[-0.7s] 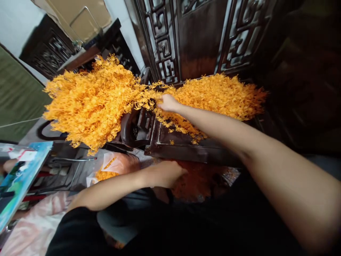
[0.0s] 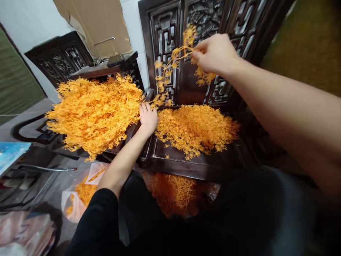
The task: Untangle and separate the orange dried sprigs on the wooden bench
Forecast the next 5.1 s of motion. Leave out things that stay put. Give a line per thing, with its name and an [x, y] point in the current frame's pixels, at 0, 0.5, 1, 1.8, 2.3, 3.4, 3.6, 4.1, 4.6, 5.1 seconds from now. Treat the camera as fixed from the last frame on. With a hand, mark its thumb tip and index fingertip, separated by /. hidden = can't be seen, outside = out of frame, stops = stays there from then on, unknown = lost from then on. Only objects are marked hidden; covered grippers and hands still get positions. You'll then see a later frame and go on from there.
orange dried sprig: [180, 58] [205, 97] [212, 115] [205, 111] [188, 106] [209, 117] [208, 120] [200, 126] [223, 145] [192, 116]
left hand: [159, 117]/[155, 108] [208, 99]/[209, 87] [215, 116]/[203, 111] [204, 113]/[202, 103] [190, 100]/[189, 93] [208, 109]/[209, 107] [210, 110]/[211, 105] [189, 99]/[185, 100] [206, 136]/[219, 119] [195, 122]/[194, 133]
right hand: [192, 57]/[193, 60] [208, 101]/[210, 105] [214, 118]/[216, 116] [213, 110]/[211, 113] [208, 117]/[203, 121] [200, 124]/[208, 109] [196, 127]/[205, 106] [190, 131]/[196, 131] [199, 138]/[206, 138] [234, 92]/[220, 91]

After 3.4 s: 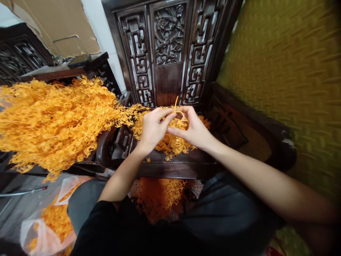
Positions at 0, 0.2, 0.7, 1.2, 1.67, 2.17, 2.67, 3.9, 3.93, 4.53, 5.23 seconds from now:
orange dried sprig: [175, 121] [176, 124] [171, 129] [191, 147] [165, 119] [170, 129] [174, 134] [172, 135] [173, 133] [172, 138] [171, 137]
left hand: [174, 113]/[176, 111] [176, 115]/[178, 109] [158, 103]/[157, 104] [176, 139]/[186, 122] [168, 125]/[168, 135] [170, 140]/[172, 145] [168, 146]/[166, 150] [164, 145]/[166, 146] [164, 145]/[165, 146] [164, 149]/[167, 151] [160, 147]/[163, 150]
right hand: [166, 129]/[174, 113] [165, 132]/[172, 110] [161, 135]/[168, 134] [170, 141]/[177, 141] [193, 97]/[185, 95] [171, 129]/[169, 105] [203, 82]/[201, 92] [187, 103]/[188, 105] [185, 105]/[185, 108] unknown

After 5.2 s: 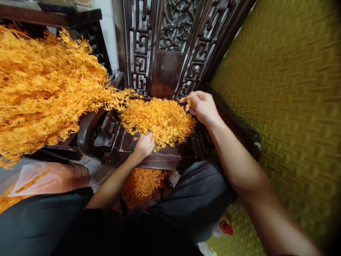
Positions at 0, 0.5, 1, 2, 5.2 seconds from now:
orange dried sprig: [163, 128] [163, 128] [158, 125] stops
left hand: [150, 137]/[153, 140] [153, 136]/[154, 139] [154, 129]/[148, 134] [156, 130]/[149, 132] [153, 127]/[149, 127]
right hand: [186, 88]/[185, 95] [164, 121]/[167, 120] [180, 106]/[180, 109] [202, 85]/[201, 92] [208, 81]/[203, 87]

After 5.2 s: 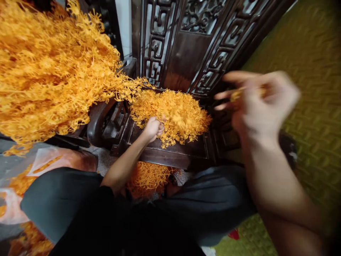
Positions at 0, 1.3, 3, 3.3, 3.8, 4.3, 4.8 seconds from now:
orange dried sprig: [169, 121] [168, 121] [161, 125] [155, 121] [166, 126] [165, 123] [164, 124]
left hand: [165, 123]/[162, 122] [171, 111]/[162, 119] [160, 115]/[156, 115] [154, 115]/[150, 114] [163, 118]/[160, 117] [166, 113]/[161, 117] [165, 114]/[164, 120]
right hand: [254, 73]/[241, 81] [190, 108]/[184, 112] [165, 134]/[175, 139] [176, 157]/[183, 158] [172, 128]/[175, 127] [178, 119]/[176, 112] [186, 127]/[179, 125]

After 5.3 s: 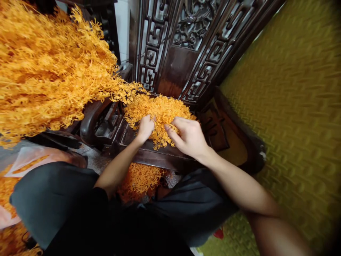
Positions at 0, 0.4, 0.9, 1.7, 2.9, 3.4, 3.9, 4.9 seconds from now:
orange dried sprig: [156, 124] [155, 128] [156, 124] [157, 129] [163, 131] [162, 136] [162, 137] [158, 125]
left hand: [155, 118]/[154, 122] [166, 118]/[161, 127] [162, 117]/[157, 125] [170, 129]/[164, 132] [168, 130]/[164, 135] [167, 134]/[166, 135] [169, 132]/[165, 137] [160, 119]/[156, 125]
right hand: [166, 124]/[175, 132] [175, 116]/[174, 108] [196, 106]/[196, 106] [161, 123]/[166, 123] [190, 98]/[188, 100] [163, 119]/[162, 105] [166, 114]/[165, 100] unknown

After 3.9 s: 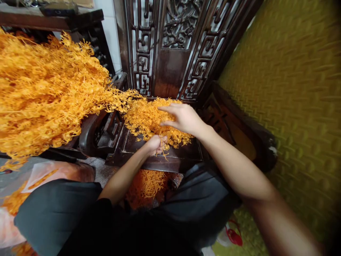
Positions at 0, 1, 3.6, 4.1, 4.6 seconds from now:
orange dried sprig: [163, 142] [156, 130] hidden hidden hidden
left hand: [169, 136]/[165, 142] [158, 124]/[154, 131] unknown

